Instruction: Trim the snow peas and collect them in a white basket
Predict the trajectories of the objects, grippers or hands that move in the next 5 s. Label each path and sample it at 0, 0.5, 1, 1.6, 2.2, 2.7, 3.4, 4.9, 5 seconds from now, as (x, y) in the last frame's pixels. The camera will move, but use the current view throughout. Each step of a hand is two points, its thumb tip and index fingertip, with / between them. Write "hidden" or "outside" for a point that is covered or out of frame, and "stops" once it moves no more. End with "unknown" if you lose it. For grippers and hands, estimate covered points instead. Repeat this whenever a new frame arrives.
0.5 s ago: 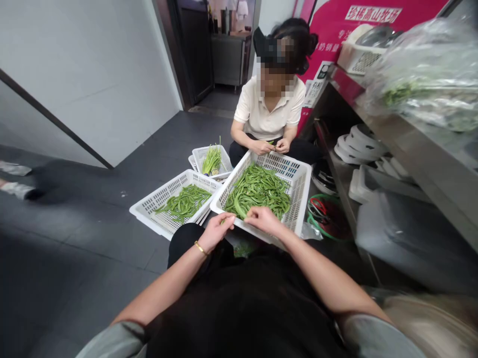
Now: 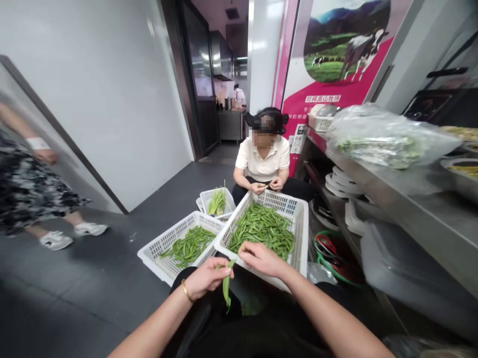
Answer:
bunch of snow peas: (227, 284) (237, 286) (217, 258) (233, 300) (212, 266) (224, 262) (220, 278) (208, 275) (206, 273)
snow pea pod: hidden hidden hidden hidden hidden (254, 259) (234, 288) hidden hidden
left hand: (233, 268)/(232, 277) (236, 274)/(233, 284) (212, 250)/(209, 257) (239, 292)/(234, 296) (214, 259)/(217, 253) (238, 259)/(240, 260) (236, 281)/(232, 279) (216, 268)/(217, 264) (217, 268)/(219, 264)
right hand: (240, 258)/(241, 264) (236, 261)/(238, 269) (250, 249)/(254, 253) (234, 270)/(238, 281) (262, 253)/(262, 252) (252, 249)/(252, 249) (232, 297)/(235, 303) (253, 248)/(254, 249) (253, 248)/(253, 248)

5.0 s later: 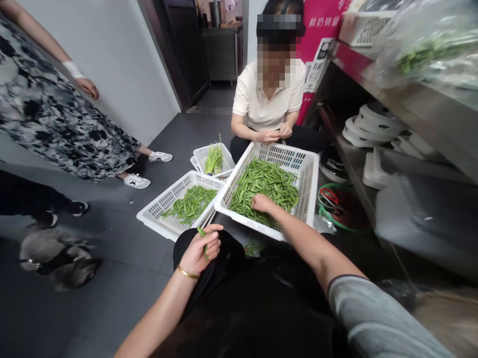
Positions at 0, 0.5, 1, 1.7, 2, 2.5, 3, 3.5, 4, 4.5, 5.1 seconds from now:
bunch of snow peas: (204, 242) (216, 241) (213, 252) (200, 242) (195, 242) (223, 252) (222, 268) (186, 239) (200, 232) (218, 244) (209, 263)
snow pea pod: hidden (232, 243) (230, 258) (221, 239) (230, 232) hidden hidden hidden hidden hidden hidden
snow pea pod: hidden hidden hidden hidden hidden hidden hidden hidden hidden (232, 239) (224, 265)
left hand: (216, 235)/(218, 231) (235, 240)/(239, 237) (235, 254)/(234, 248) (218, 240)/(210, 238) (214, 244)/(210, 240) (241, 251)/(235, 259) (239, 274)/(238, 275) (193, 224)/(194, 226) (213, 228)/(214, 234) (232, 236)/(235, 235) (224, 264)/(229, 258)
right hand: (253, 207)/(253, 207) (236, 241)/(237, 240) (242, 240)/(245, 246) (234, 249)/(232, 243) (238, 244)/(242, 251) (236, 244)/(241, 245) (237, 266)/(242, 271) (260, 242)/(258, 241) (255, 196)/(254, 197) (242, 249)/(242, 250) (269, 221)/(272, 227)

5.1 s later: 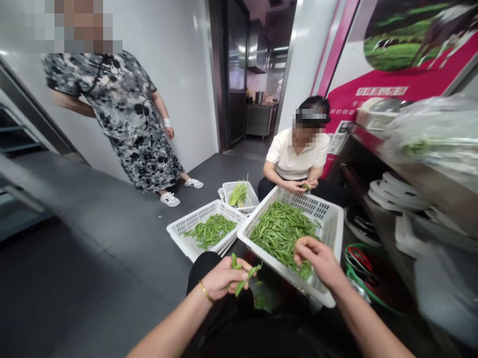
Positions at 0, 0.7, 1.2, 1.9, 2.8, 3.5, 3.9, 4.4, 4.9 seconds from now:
bunch of snow peas: (237, 271) (254, 288) (225, 249) (243, 264) (236, 268) (218, 247) (225, 259) (217, 258) (231, 281)
snow pea pod: hidden hidden hidden hidden (242, 281) (237, 253) (244, 258) (227, 259) hidden
left hand: (251, 274)/(254, 274) (257, 293)/(263, 295) (228, 241)/(230, 242) (258, 257)/(255, 264) (248, 256)/(252, 243) (231, 238)/(230, 231) (239, 257)/(240, 257) (229, 245)/(228, 253) (241, 265)/(242, 259)
right hand: (294, 246)/(296, 254) (262, 275)/(271, 290) (286, 267)/(285, 267) (279, 245)/(280, 243) (260, 259)/(258, 257) (271, 253)/(271, 252) (252, 256)/(256, 267) (273, 270)/(279, 286) (285, 240)/(284, 244)

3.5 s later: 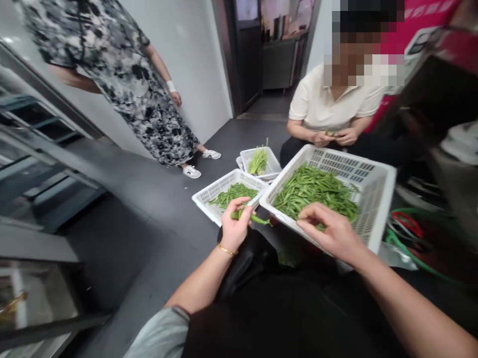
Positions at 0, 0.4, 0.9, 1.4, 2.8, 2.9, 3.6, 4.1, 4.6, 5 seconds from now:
bunch of snow peas: (238, 215) (247, 225) (238, 224) (254, 243) (252, 248) (252, 247) (243, 225) (241, 229) (230, 217) (249, 227)
snow pea pod: (258, 220) (266, 224) (248, 225) hidden hidden hidden hidden hidden hidden hidden
snow pea pod: hidden hidden hidden hidden (272, 252) (270, 251) (264, 221) (271, 239) hidden hidden
left hand: (251, 205)/(249, 199) (260, 224)/(262, 223) (250, 212)/(248, 219) (263, 229)/(264, 223) (273, 240)/(275, 243) (273, 243)/(276, 245) (258, 218)/(257, 216) (258, 232)/(260, 222) (236, 206)/(234, 209) (257, 219)/(255, 215)
right hand: (299, 220)/(298, 219) (275, 222)/(280, 232) (300, 236)/(305, 250) (312, 204)/(310, 208) (278, 226)/(278, 230) (279, 230)/(279, 235) (303, 217)/(299, 215) (282, 245)/(291, 251) (305, 242)/(302, 243) (295, 199)/(297, 199)

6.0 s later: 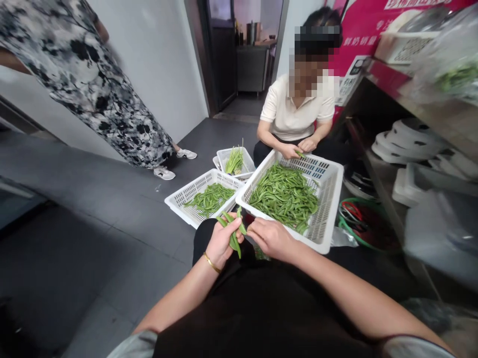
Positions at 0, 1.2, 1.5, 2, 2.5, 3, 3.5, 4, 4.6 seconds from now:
bunch of snow peas: (232, 236) (238, 250) (245, 243) (222, 227) (227, 235) (237, 240) (233, 248) (246, 250) (224, 230)
snow pea pod: hidden hidden hidden hidden hidden (252, 234) (249, 244) (258, 248) hidden
left hand: (243, 223)/(239, 223) (250, 258)/(245, 252) (258, 237)/(252, 240) (226, 213)/(226, 213) (241, 224)/(237, 229) (251, 230)/(253, 227) (249, 244)/(254, 239) (258, 260)/(257, 256) (228, 219)/(231, 217)
right hand: (249, 238)/(251, 241) (253, 251)/(259, 253) (257, 231)/(258, 243) (277, 228)/(274, 227) (281, 201)/(283, 202) (259, 242)/(263, 244) (280, 220)/(281, 218) (256, 241)/(260, 250) (281, 201)/(281, 199)

